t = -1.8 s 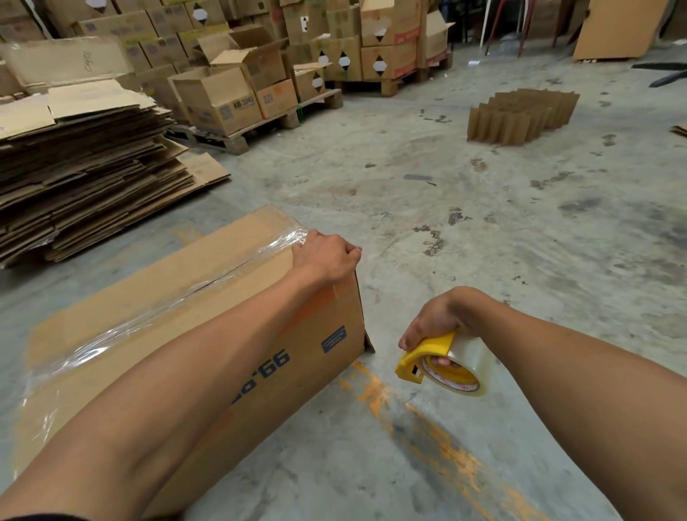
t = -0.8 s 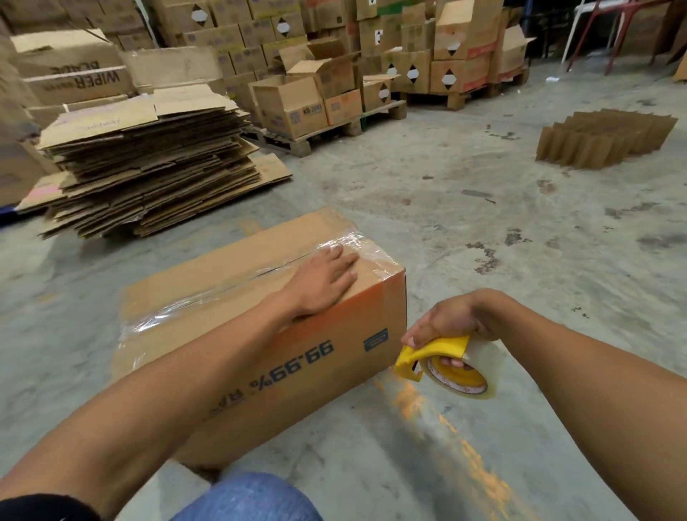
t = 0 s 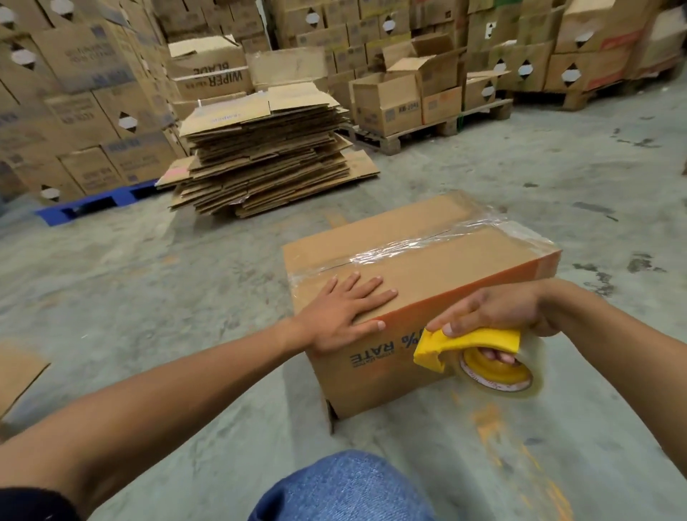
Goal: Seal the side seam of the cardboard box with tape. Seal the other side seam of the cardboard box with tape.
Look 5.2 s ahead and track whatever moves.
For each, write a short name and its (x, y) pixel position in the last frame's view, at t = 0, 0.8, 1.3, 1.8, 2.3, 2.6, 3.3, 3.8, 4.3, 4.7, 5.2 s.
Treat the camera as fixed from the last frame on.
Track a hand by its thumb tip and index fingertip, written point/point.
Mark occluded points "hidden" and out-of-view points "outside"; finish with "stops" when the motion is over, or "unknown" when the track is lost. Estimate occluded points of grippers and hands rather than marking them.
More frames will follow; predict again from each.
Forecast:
brown cardboard box with orange stripe: (413, 295) (462, 287) (456, 281) stops
yellow tape dispenser with clear tape roll: (485, 358) (586, 276) (608, 281) (677, 306) outside outside (652, 317) (457, 280) (427, 262) (424, 262) (415, 264)
left hand: (383, 320)/(396, 287) (495, 242)/(490, 266) (529, 226)/(525, 261) (570, 275)/(573, 286) (609, 290)/(613, 299) (601, 311)/(603, 315) (420, 224)/(426, 227) (365, 210)/(369, 211) (358, 203)/(354, 207) (358, 210)/(361, 213) (357, 218)/(359, 220)
right hand: (443, 329)/(425, 326) (599, 214)/(541, 210) (616, 224)/(559, 217) (679, 245)/(614, 239) outside/(652, 252) outside/(646, 265) (628, 264)/(586, 250) (428, 241)/(420, 233) (397, 229)/(392, 221) (394, 230)/(389, 222) (385, 233)/(380, 225)

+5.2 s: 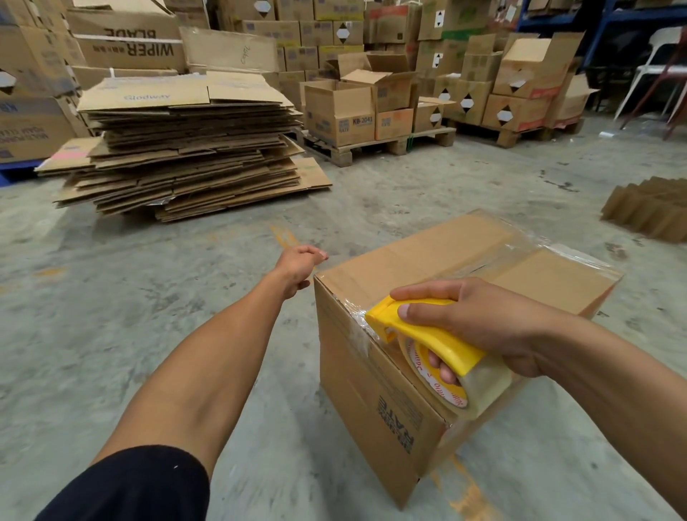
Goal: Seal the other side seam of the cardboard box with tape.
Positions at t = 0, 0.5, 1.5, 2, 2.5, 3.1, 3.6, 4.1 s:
yellow tape dispenser with clear tape roll: (440, 359) (442, 357) (436, 358) (435, 357) (441, 358) outside outside outside
left hand: (326, 253)/(328, 255) (327, 282)/(323, 284) (268, 234)/(302, 231) (306, 248)/(342, 264) (361, 289)/(385, 284) (372, 299)/(390, 284) (435, 329)/(448, 296) (509, 398)/(522, 356)
right hand: (397, 307)/(384, 290) (400, 306)/(387, 289) (392, 306)/(378, 292) (394, 307)/(382, 293) (398, 304)/(387, 306) (556, 457)/(518, 425) (554, 475)/(515, 435) (559, 486)/(521, 439)

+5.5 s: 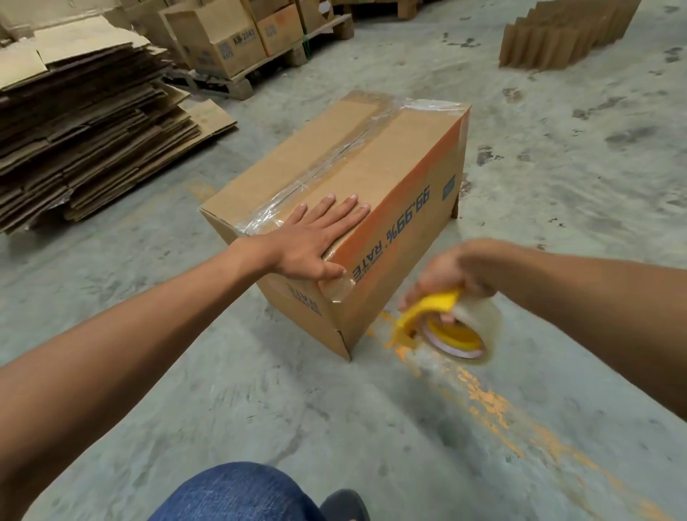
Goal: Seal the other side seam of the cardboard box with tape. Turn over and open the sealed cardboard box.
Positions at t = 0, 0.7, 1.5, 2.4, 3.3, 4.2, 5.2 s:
brown cardboard box with orange stripe: (343, 215) (343, 215) (331, 215) (335, 220) (234, 235) (213, 277) (216, 274)
yellow tape dispenser with clear tape roll: (451, 325) (459, 346) (333, 382) (328, 358) hidden hidden hidden
left hand: (350, 269)/(366, 203) (343, 287)/(328, 233) (234, 284)/(226, 242) (219, 223)/(204, 209) (74, 234)/(30, 223) (50, 344)/(54, 360) (68, 317)/(55, 305)
right hand: (404, 311)/(419, 324) (414, 341)/(423, 338) (365, 403)/(325, 409) (319, 147)/(316, 140) (271, 135)/(277, 125) (283, 189)/(278, 178) (251, 187)/(248, 174)

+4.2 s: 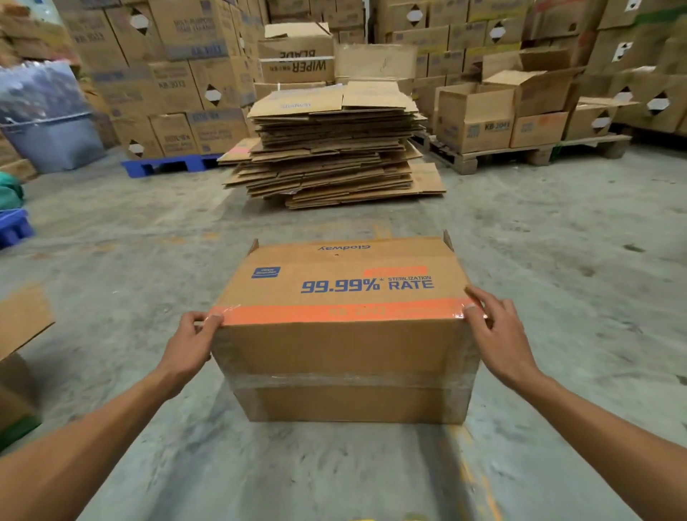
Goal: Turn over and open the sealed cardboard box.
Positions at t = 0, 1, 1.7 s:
brown cardboard box with orange stripe: (349, 328) (348, 322) (343, 309)
left hand: (219, 311)/(214, 321) (241, 299)/(241, 282) (250, 358)/(232, 326)
right hand: (468, 302)/(467, 286) (436, 281)/(439, 264) (430, 342)/(454, 297)

